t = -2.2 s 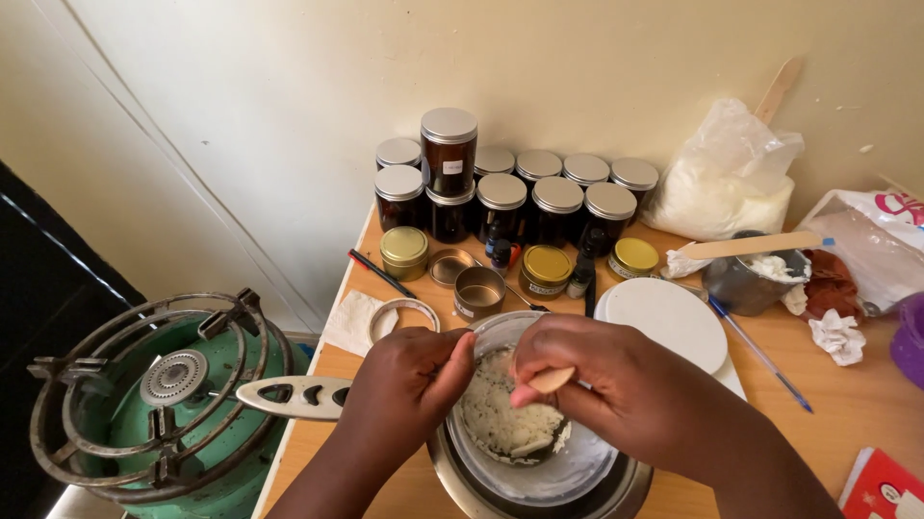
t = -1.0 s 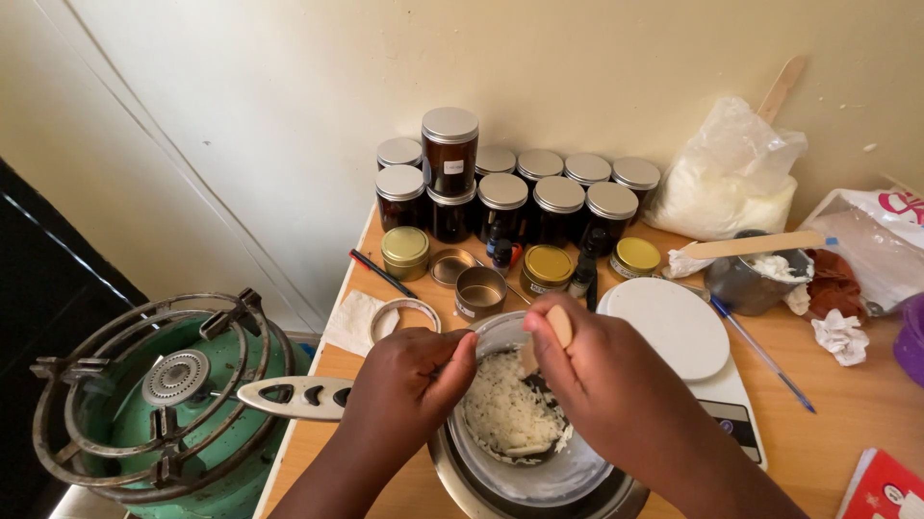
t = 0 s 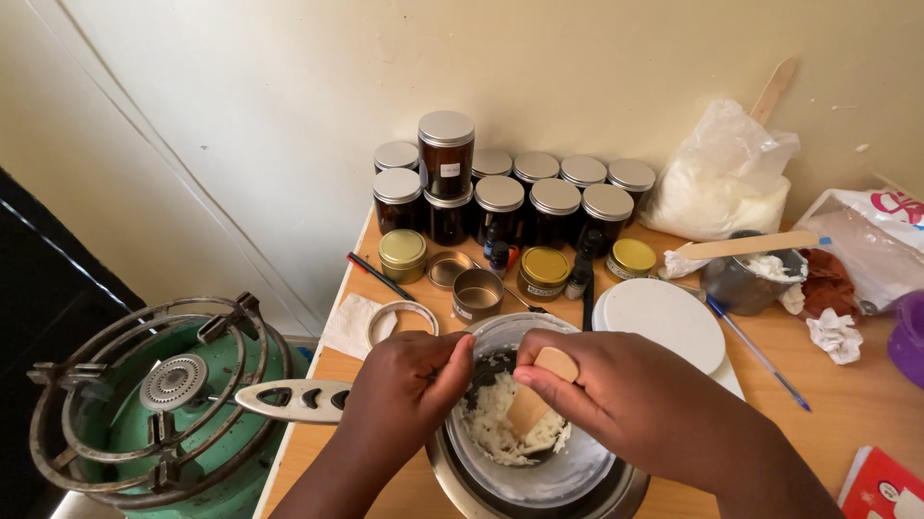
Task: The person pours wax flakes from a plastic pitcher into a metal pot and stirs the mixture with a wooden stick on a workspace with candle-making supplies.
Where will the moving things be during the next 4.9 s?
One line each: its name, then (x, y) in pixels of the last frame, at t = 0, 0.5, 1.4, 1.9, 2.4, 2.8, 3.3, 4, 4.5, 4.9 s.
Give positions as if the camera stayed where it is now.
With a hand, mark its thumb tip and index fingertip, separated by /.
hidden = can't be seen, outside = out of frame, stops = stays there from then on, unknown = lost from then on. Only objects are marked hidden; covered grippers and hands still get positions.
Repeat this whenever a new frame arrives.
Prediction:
wooden stirring stick: (540, 391) (542, 397) (528, 418) (533, 388) (576, 355) (591, 353) (576, 371) (567, 380) (587, 364) (587, 394)
right hand: (521, 376)/(535, 387) (529, 374)/(518, 371) (507, 418)/(505, 428) (530, 396)/(533, 411) (580, 340)/(552, 350) (581, 343)/(562, 340) (548, 384)/(527, 373) (548, 380)/(539, 381) (563, 344)/(569, 361) (534, 383)/(584, 392)

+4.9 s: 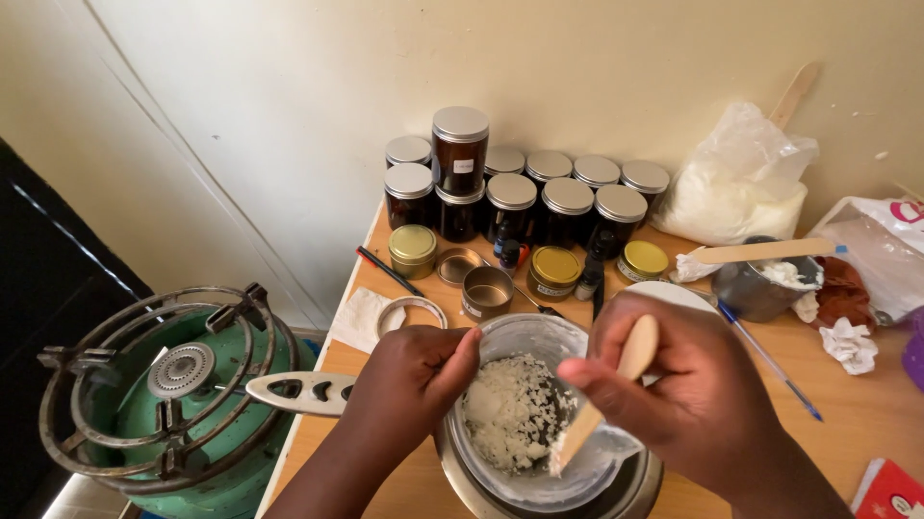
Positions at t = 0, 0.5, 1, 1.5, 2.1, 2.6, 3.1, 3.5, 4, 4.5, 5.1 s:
wooden stirring stick: (603, 394) (563, 385) (604, 372) (563, 389) (548, 359) (541, 373) (555, 369) (528, 366) (542, 376) (531, 372) (527, 370)
right hand: (550, 381)/(600, 392) (506, 399)/(575, 397) (532, 381)/(588, 389) (518, 400)/(566, 399) (527, 352)/(533, 365) (511, 357)/(538, 379) (504, 366)/(554, 384) (495, 356)/(518, 384) (507, 360)/(544, 394) (475, 375)/(519, 396) (487, 366)/(525, 400)

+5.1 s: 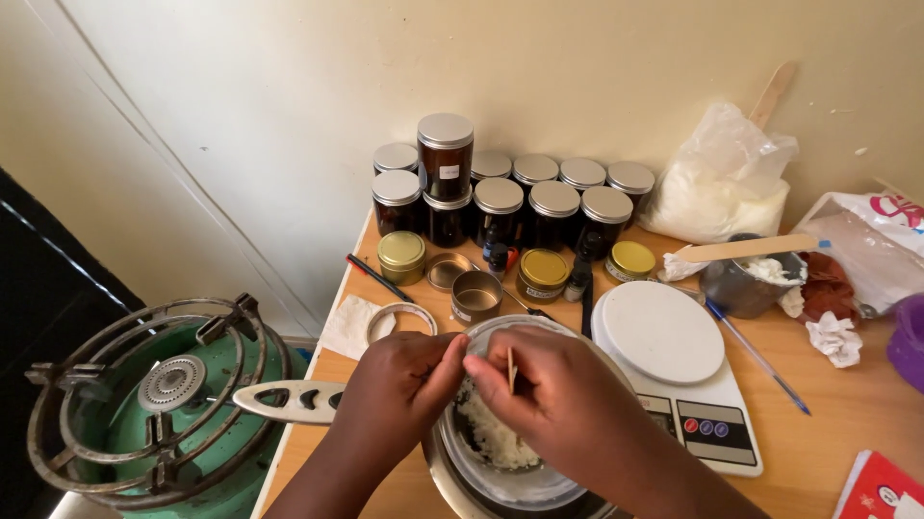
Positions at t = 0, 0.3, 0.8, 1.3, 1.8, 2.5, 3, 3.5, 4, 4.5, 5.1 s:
wooden stirring stick: (511, 372) (522, 367) (544, 349) (583, 360) (547, 359) (532, 387) (554, 379) (551, 385) (575, 377) (545, 418) (552, 408)
right hand: (472, 369)/(510, 401) (488, 353)/(516, 382) (515, 322)/(514, 327) (562, 345)/(583, 349) (551, 364)/(539, 341) (523, 401)/(502, 391) (560, 376)/(546, 363) (558, 377)/(542, 361) (565, 386)/(554, 369) (544, 413)/(527, 407) (534, 428)/(534, 419)

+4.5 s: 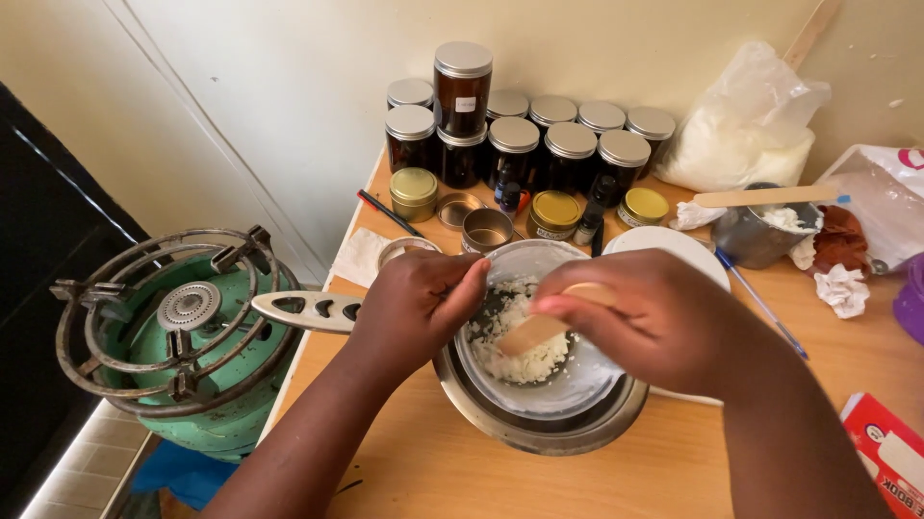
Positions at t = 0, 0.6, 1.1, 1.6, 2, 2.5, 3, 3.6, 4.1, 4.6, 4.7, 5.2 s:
wooden stirring stick: (554, 319) (561, 315) (546, 325) (579, 291) (574, 305) (571, 289) (546, 315) (559, 313) (546, 320) (537, 316) (552, 302) (535, 327)
right hand: (555, 310)/(537, 313) (543, 332)/(542, 326) (535, 324)/(542, 335) (561, 309)/(558, 299) (558, 312)/(538, 308) (550, 295)/(568, 305) (537, 287)/(559, 313) (544, 327)/(584, 342) (532, 328)/(538, 337) (526, 300)/(546, 319) (534, 296)/(546, 301) (521, 311)/(551, 336)

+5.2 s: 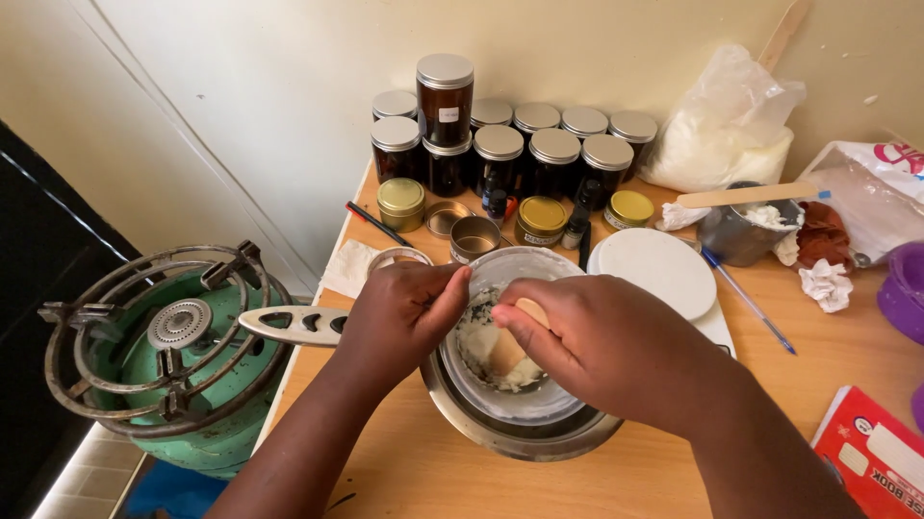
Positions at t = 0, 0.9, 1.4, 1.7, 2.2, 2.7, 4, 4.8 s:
wooden stirring stick: (518, 333) (549, 317) (507, 312) (560, 284) (566, 284) (508, 310) (543, 299) (553, 300)
right hand: (503, 319)/(535, 342) (531, 315)/(563, 336) (494, 322)/(502, 336) (538, 293)/(535, 294) (552, 276)/(564, 293) (527, 312)/(495, 312) (535, 289)/(538, 296) (552, 273)/(537, 292)

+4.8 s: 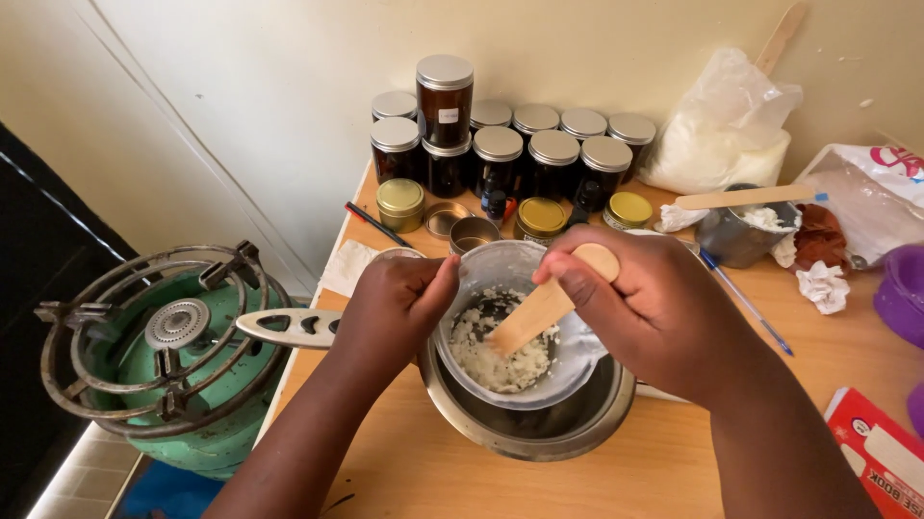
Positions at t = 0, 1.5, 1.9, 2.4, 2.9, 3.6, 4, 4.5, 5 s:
wooden stirring stick: (553, 300) (541, 280) (533, 312) (541, 312) (526, 304) (528, 286) (553, 314) (528, 302) (513, 329)
right hand: (552, 273)/(537, 292) (539, 283)/(523, 272) (538, 286)/(519, 310) (524, 299)/(545, 314) (516, 305)/(496, 317) (535, 290)/(514, 289) (543, 300)/(545, 317) (535, 310)/(511, 299) (515, 294)/(507, 318)

